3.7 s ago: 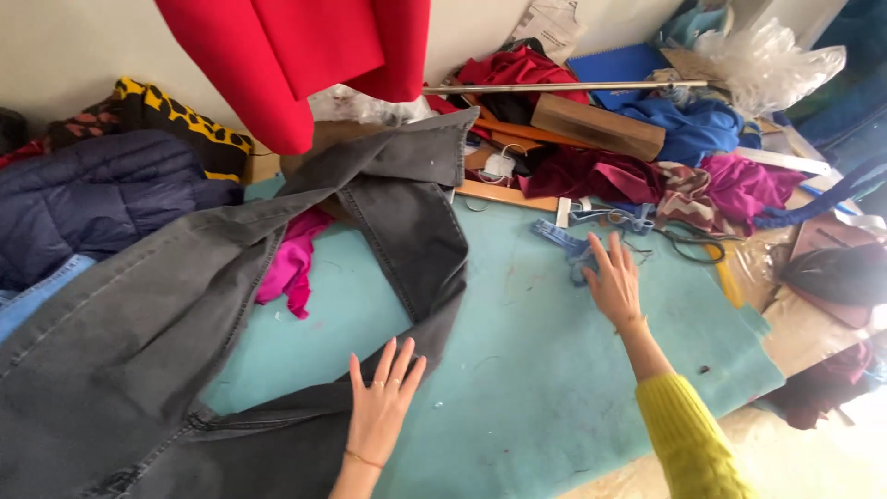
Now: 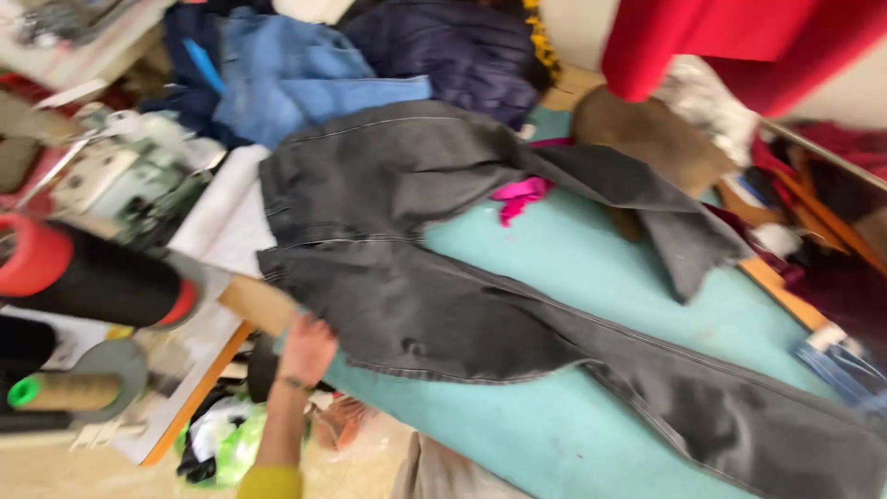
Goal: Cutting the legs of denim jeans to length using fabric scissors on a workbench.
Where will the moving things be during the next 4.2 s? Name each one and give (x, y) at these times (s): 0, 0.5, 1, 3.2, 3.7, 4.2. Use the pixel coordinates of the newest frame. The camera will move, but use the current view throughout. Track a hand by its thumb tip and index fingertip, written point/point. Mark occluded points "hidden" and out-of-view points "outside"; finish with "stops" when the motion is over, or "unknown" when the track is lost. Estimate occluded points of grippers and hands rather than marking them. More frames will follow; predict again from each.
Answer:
dark grey jeans: (457, 305) (435, 310) (433, 333) (546, 392) (516, 400) (502, 388)
left hand: (300, 313)/(307, 313) (330, 261)/(317, 272) (260, 307)/(219, 280) unknown

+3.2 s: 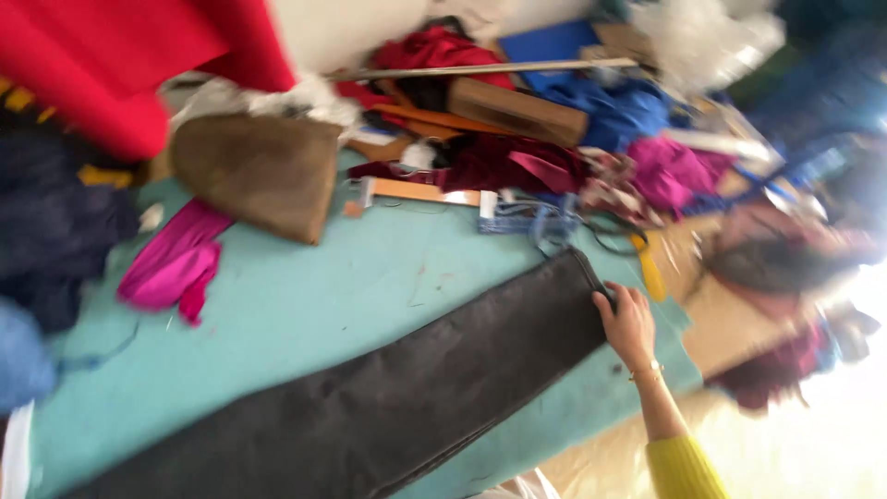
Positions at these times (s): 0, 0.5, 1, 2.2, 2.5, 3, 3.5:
dark grey jeans: (360, 416) (354, 440) (264, 497) (212, 492) (216, 487) (193, 436) (287, 392)

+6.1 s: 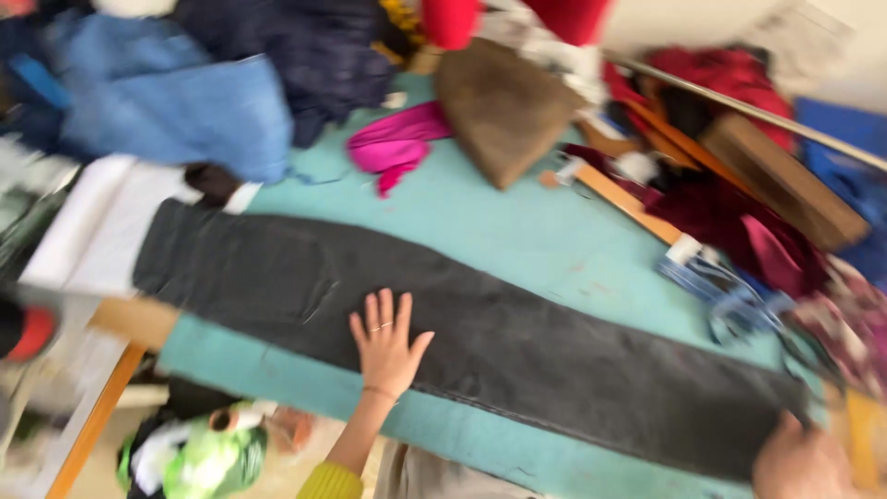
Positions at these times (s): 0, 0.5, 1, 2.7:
dark grey jeans: (464, 333) (427, 303) (361, 290) (228, 273)
blue jeans: (173, 100) (173, 100) (173, 100) (470, 301)
left hand: (430, 333)/(405, 296) (398, 322)/(376, 287) (172, 199)/(146, 188) (352, 335)/(384, 349)

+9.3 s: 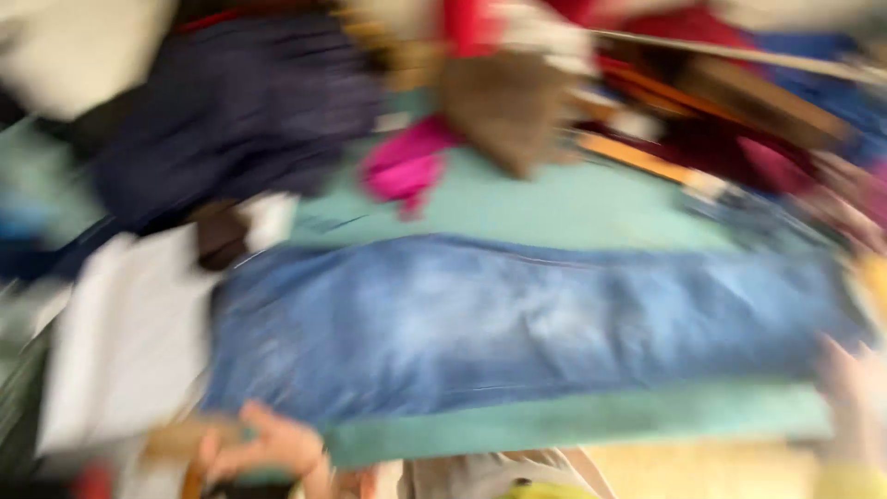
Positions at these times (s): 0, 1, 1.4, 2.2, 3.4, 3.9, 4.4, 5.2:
blue jeans: (506, 322) (803, 291) (766, 284) (825, 280) outside stops
black fabric scissors: hidden (823, 256) (823, 256) (823, 256) (823, 256) (823, 256) (823, 256) (854, 265)
left hand: (239, 407)/(215, 436) (668, 382)/(684, 367) (698, 408)/(704, 370) (605, 274)/(592, 274) (813, 370)/(814, 307) (809, 367)/(811, 307) (816, 368)/(815, 306) (806, 345)/(806, 303)
right hand: (810, 355)/(817, 328) (836, 351)/(847, 356) (828, 360)/(840, 361) (848, 319)/(848, 319) (826, 373)/(847, 347) (833, 425)/(861, 405) (855, 296)/(863, 275) (873, 301)/outside

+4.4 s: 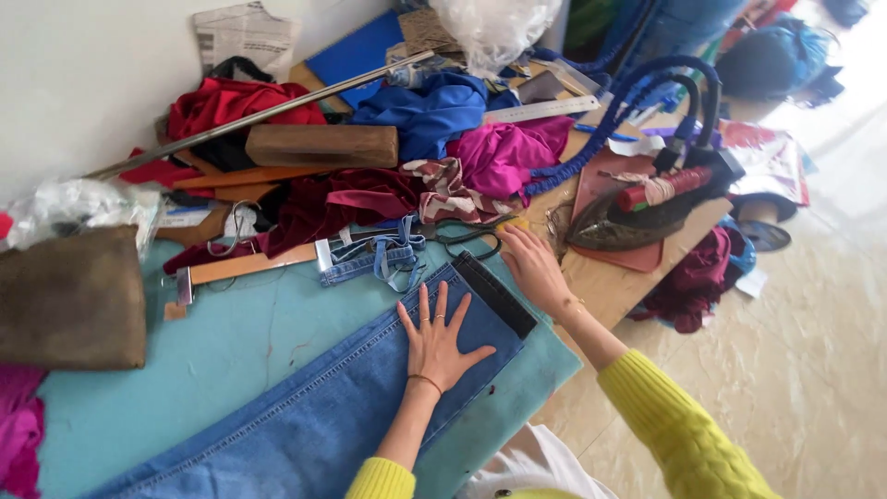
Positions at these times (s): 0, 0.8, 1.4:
black fabric scissors: (460, 234) (481, 232) (657, 331)
left hand: (495, 350)/(469, 293) (489, 324)/(467, 289) (524, 344)/(512, 324)
right hand: (500, 256)/(496, 233) (519, 247)/(514, 220) (679, 417)/(649, 376)

